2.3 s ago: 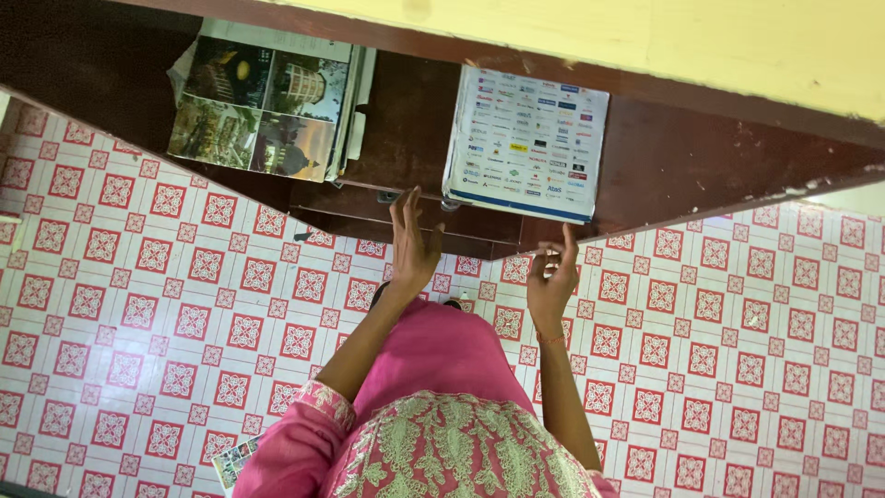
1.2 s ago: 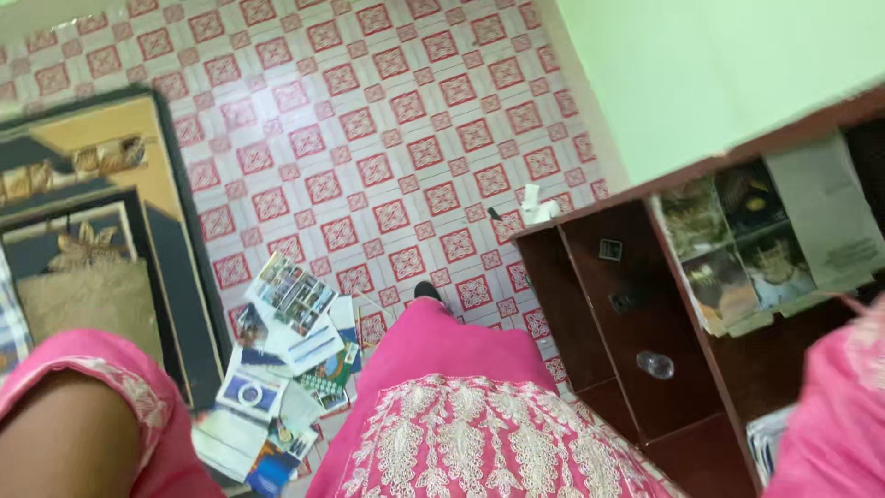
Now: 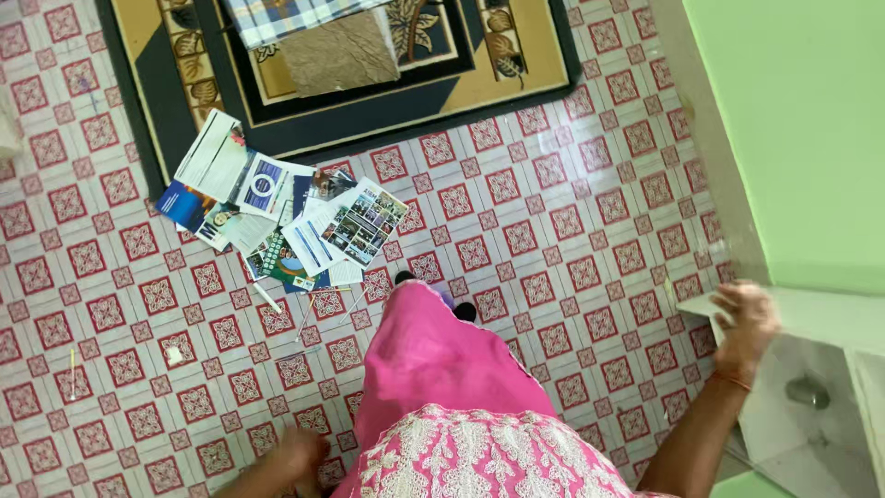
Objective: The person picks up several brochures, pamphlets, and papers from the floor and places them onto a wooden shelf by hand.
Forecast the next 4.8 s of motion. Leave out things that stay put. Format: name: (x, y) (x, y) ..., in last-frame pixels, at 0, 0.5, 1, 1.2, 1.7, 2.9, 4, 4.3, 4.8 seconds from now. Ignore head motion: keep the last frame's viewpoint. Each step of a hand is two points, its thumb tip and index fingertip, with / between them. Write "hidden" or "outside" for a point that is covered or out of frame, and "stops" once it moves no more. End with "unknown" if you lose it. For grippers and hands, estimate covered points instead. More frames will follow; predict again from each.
AIBM photo collage brochure: (365, 221) (365, 221) (365, 221) (365, 221) (365, 221) (315, 242) outside outside outside
left hand: (331, 395)/(313, 387) (328, 341)/(333, 345) (396, 318)/(402, 315) (394, 289)/(396, 284) (392, 255)/(393, 251) (334, 283)/(339, 280) outside outside outside
right hand: (733, 295)/(728, 290) (470, 203)/(468, 206) (377, 147)/(377, 151) (360, 153)/(362, 157) (340, 205)/(342, 204) (282, 225)/(282, 226) outside outside outside

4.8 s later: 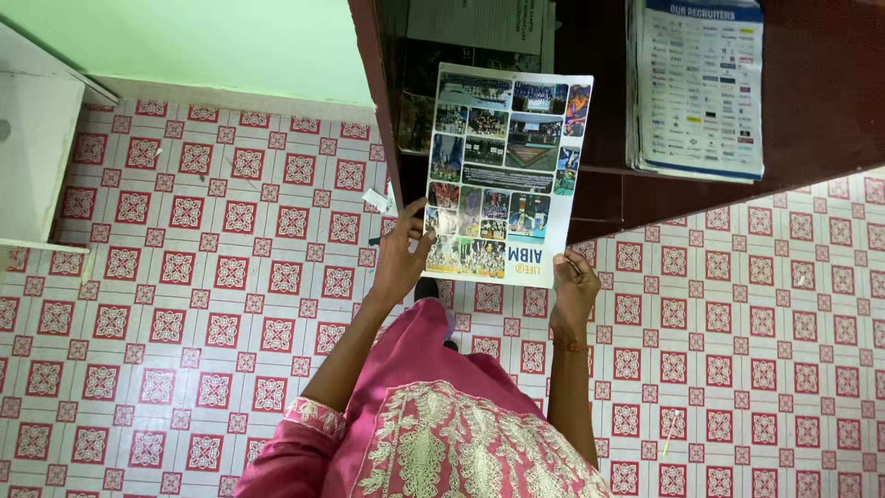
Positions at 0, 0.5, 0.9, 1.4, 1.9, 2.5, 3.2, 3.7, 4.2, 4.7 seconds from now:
AIBM photo collage brochure: (506, 176) (484, 119) (479, 80) (480, 74) (471, 73) stops
left hand: (434, 236)/(424, 200) (443, 203)/(425, 158) (436, 170)/(418, 139) (424, 165)/(409, 141) (428, 170)/(408, 141) (432, 200)/(406, 146) (428, 216)/(397, 177) (401, 316)/(355, 302) (354, 417)/(350, 416) outside
right hand: (558, 259)/(559, 252) (549, 189)/(549, 183) (538, 163)/(541, 150) (531, 151)/(533, 138) (528, 148)/(528, 136) (523, 159)/(525, 140) (533, 181)/(563, 148) (475, 238)/(471, 222) (341, 260)/(338, 256) (259, 479)/(260, 473)

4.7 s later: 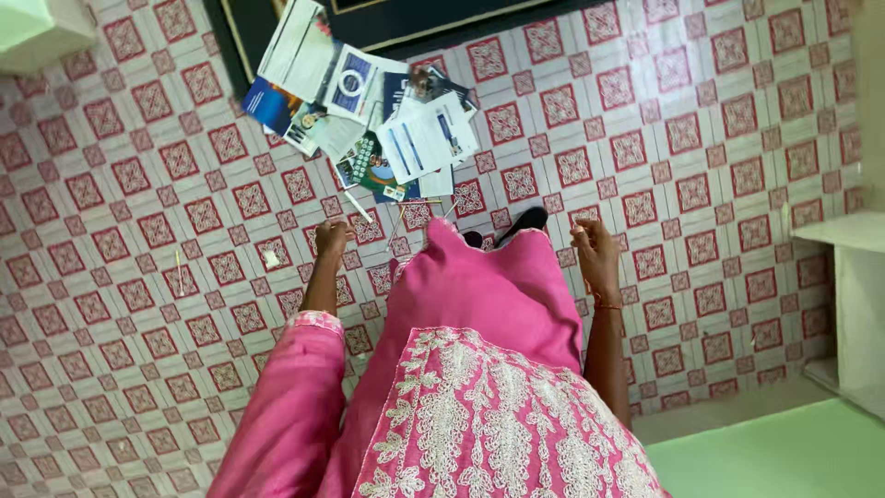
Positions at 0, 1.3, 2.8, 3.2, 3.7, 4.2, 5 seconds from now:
white papers with blue bars: (427, 137) (427, 137) (426, 104) (395, 81) (402, 253) (440, 456) outside
left hand: (347, 220)/(348, 219) (465, 170)/(470, 173) (419, 149)/(418, 150) (397, 138)/(390, 145) (431, 321)/(421, 328) (528, 492)/outside outside
right hand: (577, 227)/(576, 221) (442, 95)/(445, 97) (444, 60)/(438, 64) (408, 15)/(400, 22) (408, 183)/(393, 190) (414, 392)/(398, 399) outside

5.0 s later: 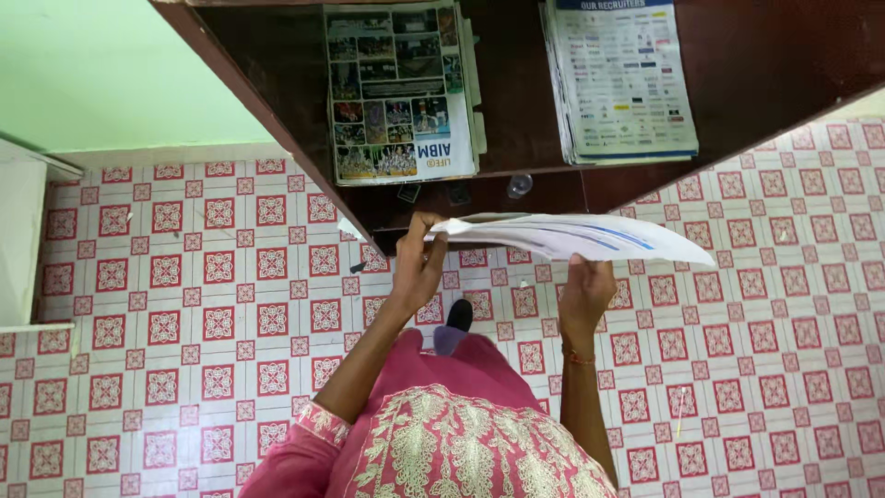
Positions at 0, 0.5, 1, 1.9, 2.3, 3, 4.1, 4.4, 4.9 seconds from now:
white papers with blue bars: (553, 238) (504, 157) (504, 150) (502, 82) (512, 98) (532, 111) (401, 107) stops
left hand: (437, 237)/(435, 226) (426, 148)/(429, 141) (423, 148)/(417, 142) (411, 139)/(397, 121) (424, 191)/(417, 173) (430, 183)/(417, 140) (390, 193)/(379, 172) (396, 187)/(390, 163) (392, 184)/(392, 174)
right hand: (572, 254)/(571, 246) (536, 156)/(535, 162) (539, 156)/(540, 161) (535, 143)/(534, 128) (548, 186)/(548, 173) (575, 184)/(571, 161) (471, 130)/(465, 112) (468, 133)/(467, 110) (443, 182)/(447, 153)

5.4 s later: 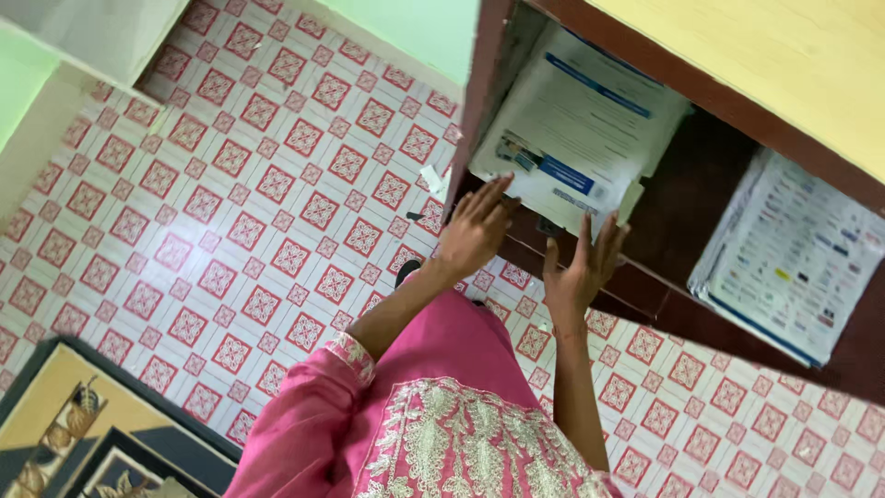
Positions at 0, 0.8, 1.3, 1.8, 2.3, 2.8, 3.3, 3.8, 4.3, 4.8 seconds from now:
red, white and navy brochure: hidden (344, 407) (344, 407) (344, 407) (344, 407) (344, 407) (344, 407) (344, 407) (322, 408) outside
left hand: (507, 218)/(515, 199) (253, 299)/(224, 285) (206, 476)/(192, 489) (209, 461)/(219, 474) (228, 457)/(250, 462) (268, 467)/(285, 465) (306, 430)/(307, 422) (333, 389)/(329, 380) (321, 404)/(321, 395) outside
right hand: (549, 240)/(582, 214) (302, 250)/(300, 235) (133, 377)/(128, 374) (90, 415)/(95, 416) outside (219, 474)/(229, 466) (264, 455)/(264, 446) (311, 448)/(312, 450) (290, 427)/(291, 427) outside

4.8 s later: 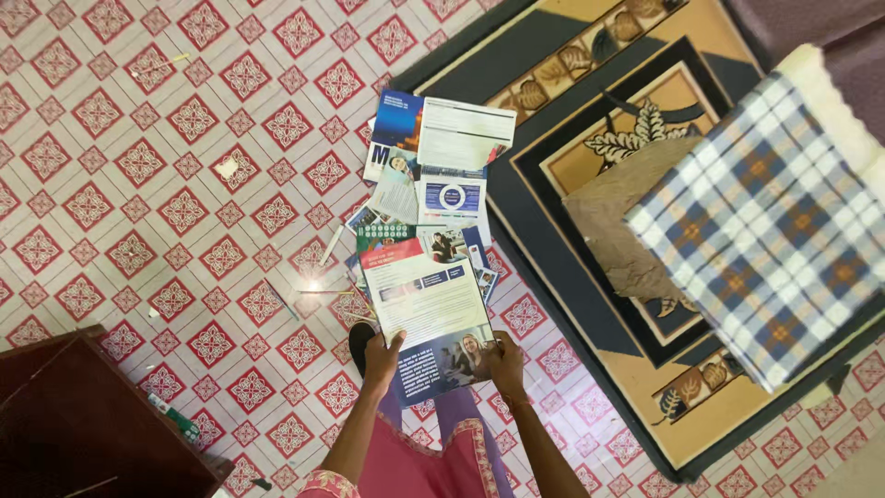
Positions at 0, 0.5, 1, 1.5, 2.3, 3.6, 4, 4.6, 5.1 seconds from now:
red, white and navy brochure: (430, 315) (474, 328) (579, 399) (636, 497) outside outside outside outside outside
left hand: (403, 332)/(401, 331) (418, 377)/(420, 378) (505, 409)/(508, 403) (574, 463)/(580, 469) outside outside outside outside outside
right hand: (490, 347)/(487, 337) (572, 391)/(565, 378) (623, 491)/(624, 494) outside outside outside outside outside outside

